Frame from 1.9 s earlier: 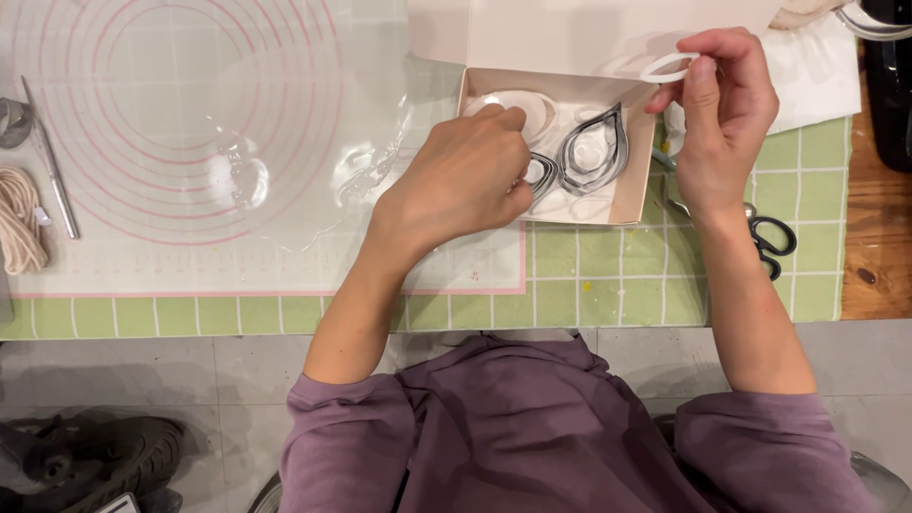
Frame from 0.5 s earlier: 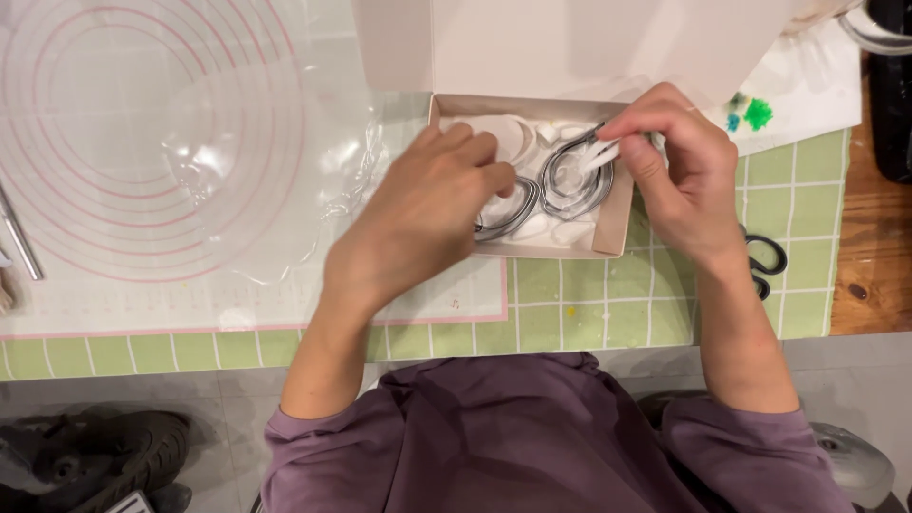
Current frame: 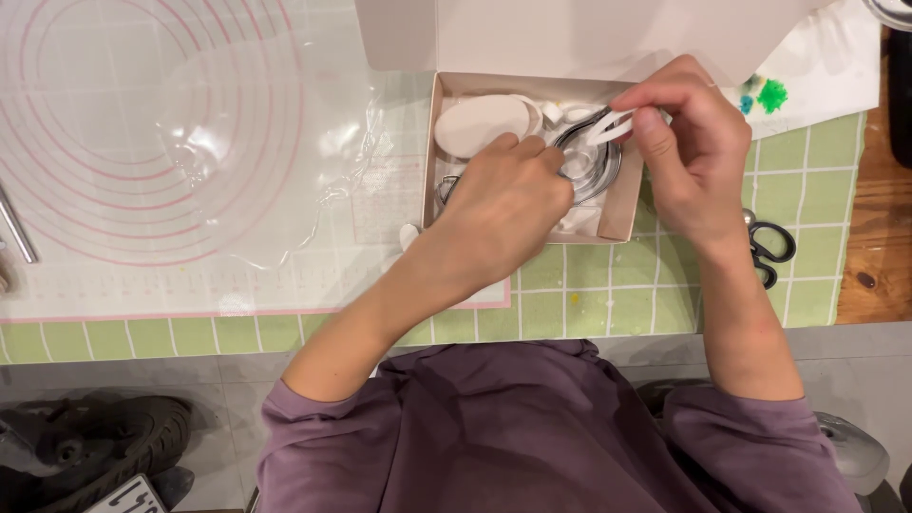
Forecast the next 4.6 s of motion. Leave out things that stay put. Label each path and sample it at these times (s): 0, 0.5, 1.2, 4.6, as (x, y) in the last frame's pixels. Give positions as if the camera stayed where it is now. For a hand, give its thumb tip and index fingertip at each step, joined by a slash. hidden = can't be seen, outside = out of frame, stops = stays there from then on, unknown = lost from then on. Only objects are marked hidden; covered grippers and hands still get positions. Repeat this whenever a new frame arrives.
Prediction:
white plastic petal cutter: (610, 127) (618, 123) (643, 90) (711, 28)
left hand: (539, 209)/(545, 211) (552, 218)/(543, 213) (513, 34)/outside outside
right hand: (630, 114)/(620, 117) (638, 112)/(626, 97) (667, 71)/(647, 79) (751, 12)/outside

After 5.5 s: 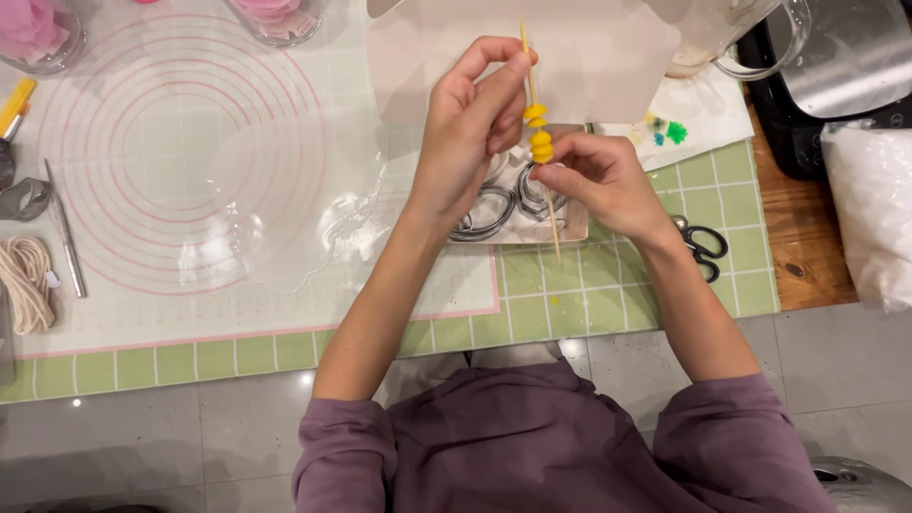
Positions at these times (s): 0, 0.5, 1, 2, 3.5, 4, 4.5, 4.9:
wooden skewer with yellow clay beads: (539, 134) (578, 191) (553, 175) (561, 221) (653, 103) (580, 182) (584, 202) (583, 199)
white plastic petal cutter: hidden hidden hidden hidden (572, 140) (542, 109) (555, 146) (556, 145)
white plastic petal cutter: hidden (508, 102) (528, 116) (545, 171) (520, 155) (501, 133) (517, 157) (517, 156)
left hand: (512, 64)/(529, 56) (504, 86)/(530, 53) (514, 102)/(540, 74) (551, 139)/(578, 134) (563, 158)/(558, 157) (546, 136)/(544, 87) (565, 176)/(553, 124) (564, 176)/(554, 125)
right hand: (547, 173)/(540, 168) (578, 219)/(566, 227) (555, 209)/(545, 214) (560, 245)/(548, 235) (629, 140)/(605, 149) (580, 217)/(571, 224) (580, 232)/(572, 234) (581, 230)/(572, 233)

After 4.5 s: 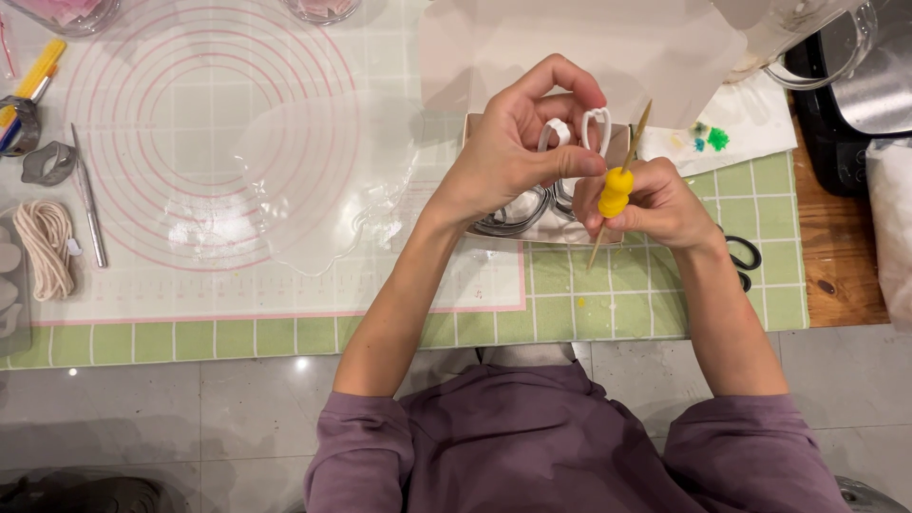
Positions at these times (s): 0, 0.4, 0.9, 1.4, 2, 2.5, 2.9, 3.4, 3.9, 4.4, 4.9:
wooden skewer with yellow clay beads: (616, 192) (615, 189) (695, 110) (661, 100) (664, 84) (659, 79) (660, 76) (656, 68) (658, 62) (657, 60) (644, 59)
white plastic petal cutter: (596, 130) (597, 129) (563, 93) (549, 110) (547, 127) (526, 129) hidden hidden hidden hidden hidden
white plastic petal cutter: (553, 138) (553, 137) (539, 111) (528, 127) (526, 143) hidden hidden hidden hidden hidden hidden
left hand: (603, 163)/(596, 106) (603, 163)/(597, 107) (575, 104)/(585, 66) (540, 76)/(564, 76) (549, 97)/(568, 95) (561, 139)/(558, 125) (563, 164)/(563, 163) (569, 159)/(576, 169) (577, 157)/(590, 162) (547, 202)/(577, 189) (541, 193)/(566, 178)
right hand: (609, 223)/(598, 224) (611, 221)/(598, 224) (688, 158)/(662, 174) (667, 134)/(646, 154) (661, 119)/(644, 134) (657, 113)/(638, 130) (657, 112)/(638, 128) (654, 106)/(636, 121) (657, 100)/(638, 116) (656, 99)/(639, 116) (658, 92)/(631, 109)

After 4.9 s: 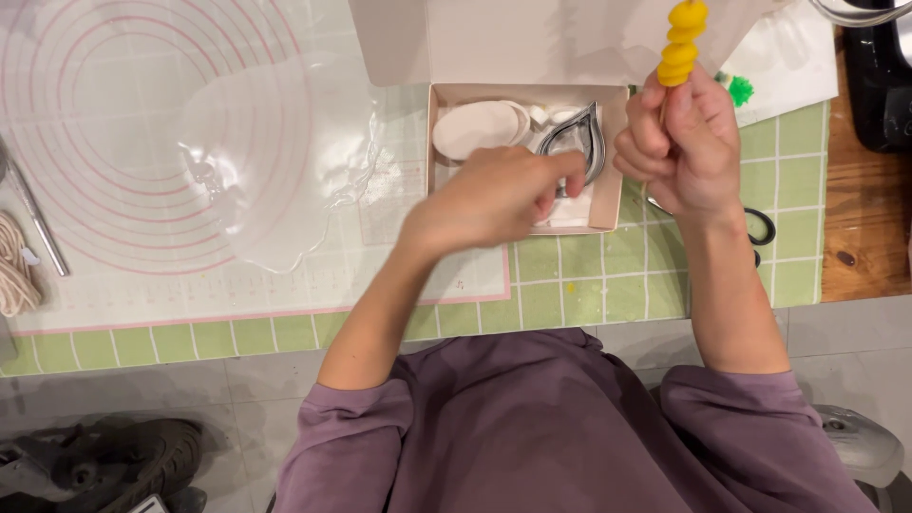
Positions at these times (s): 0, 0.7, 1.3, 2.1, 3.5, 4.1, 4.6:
wooden skewer with yellow clay beads: (681, 43) (727, 39) (700, 28) (740, 8) (707, 20) (712, 18) (679, 31)
white plastic petal cutter: hidden (613, 118) (627, 85) (645, 75) (639, 88) (650, 88) (625, 94)
white plastic petal cutter: hidden (546, 114) (575, 109) (584, 104) (602, 103) (615, 103) (586, 107)
left hand: (535, 204)/(566, 189) (550, 101)/(560, 53) (579, 116)/(585, 43) (587, 104)/(593, 58) (600, 109)/(611, 65) (608, 108)/(636, 67) (610, 108)/(617, 70)
right hand: (694, 95)/(656, 110) (640, 123)/(632, 115) (647, 100)/(630, 105) (624, 109)/(654, 56) (606, 123)/(631, 78) (612, 115)/(625, 88) (602, 121)/(611, 104)

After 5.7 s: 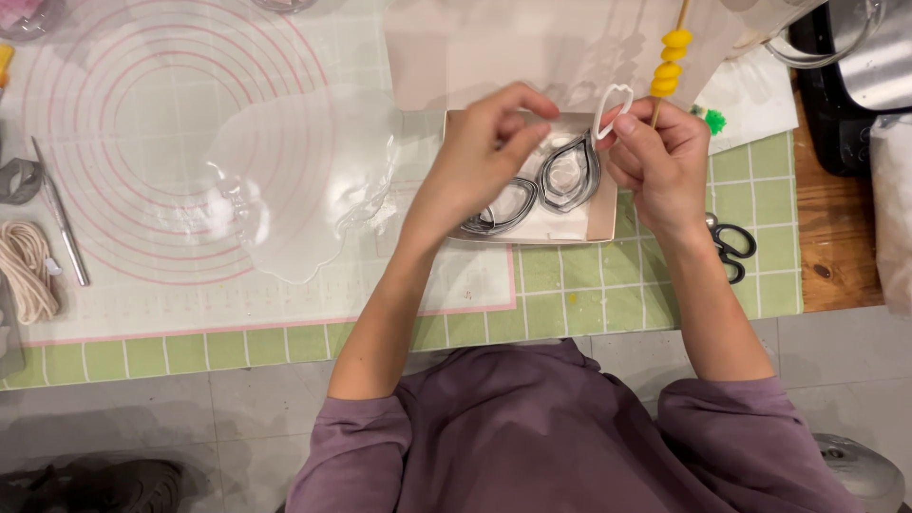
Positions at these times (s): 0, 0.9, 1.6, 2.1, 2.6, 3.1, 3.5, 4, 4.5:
wooden skewer with yellow clay beads: (670, 63) (645, 53) (640, 70) (642, 65) (644, 61) (647, 58) (649, 61) (645, 64) (651, 54)
white plastic petal cutter: (613, 111) (588, 107) (595, 108) (598, 106) (600, 104) (600, 105) (597, 109) (595, 111) (600, 103)
small white petal cutter: hidden hidden (559, 209) (464, 109) hidden hidden hidden hidden hidden
white oval petal mold: (468, 146) (468, 146) (468, 146) (468, 146) (468, 146) (498, 144) (505, 121) (493, 142) (461, 144)
left hand: (546, 128)/(552, 118) (535, 138)/(530, 135) (541, 215)/(537, 210) (469, 119)/(474, 100) (445, 162)/(451, 141) (459, 155)/(451, 155) (470, 137)/(471, 117) (462, 162)/(460, 165) (523, 151)/(524, 153)
right hand: (626, 120)/(611, 126) (604, 112)/(591, 125) (611, 113)/(594, 120) (614, 110)/(600, 125) (616, 109)/(603, 121) (618, 109)/(603, 119) (611, 114)/(598, 120) (607, 117)/(595, 120) (612, 111)/(598, 114)

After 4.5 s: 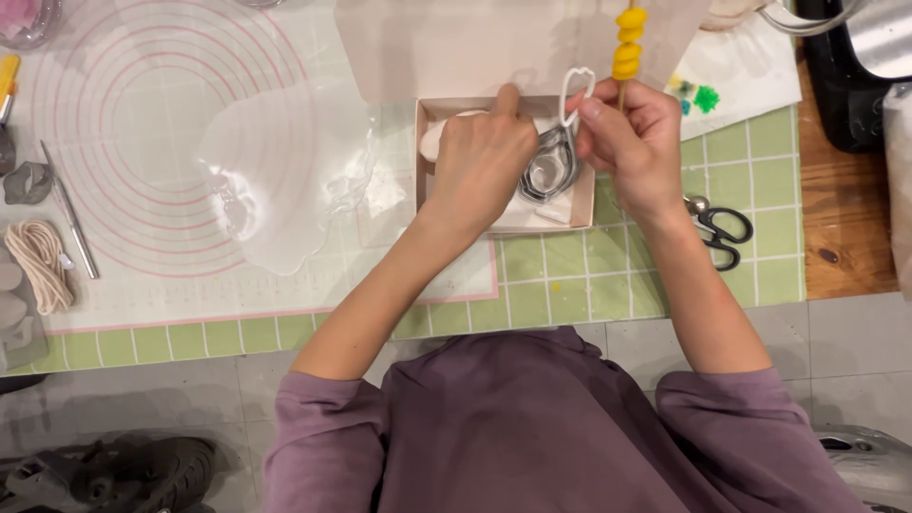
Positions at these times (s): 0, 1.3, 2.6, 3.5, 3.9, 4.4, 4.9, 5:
wooden skewer with yellow clay beads: (627, 43) (625, 65) (610, 82) (603, 105) (609, 96) stops
white plastic petal cutter: (576, 95) (575, 117) (566, 128) (565, 156) (569, 149) stops
white plastic petal cutter: hidden hidden (437, 160) (473, 161) (459, 167) stops
small white petal cutter: hidden hidden (507, 87) (557, 94) (539, 109) (535, 109) (516, 116) (513, 114)
left hand: (505, 145)/(506, 147) (528, 172)/(528, 163) (488, 99)/(501, 89) (534, 96)/(540, 95) (518, 107)/(525, 108) (517, 112)/(522, 111) (508, 107)/(516, 93) (507, 108)/(526, 87)
right hand: (588, 103)/(575, 107) (590, 125)/(576, 127) (579, 138)/(574, 131) (577, 165)/(571, 158) (585, 156)/(579, 150) stops

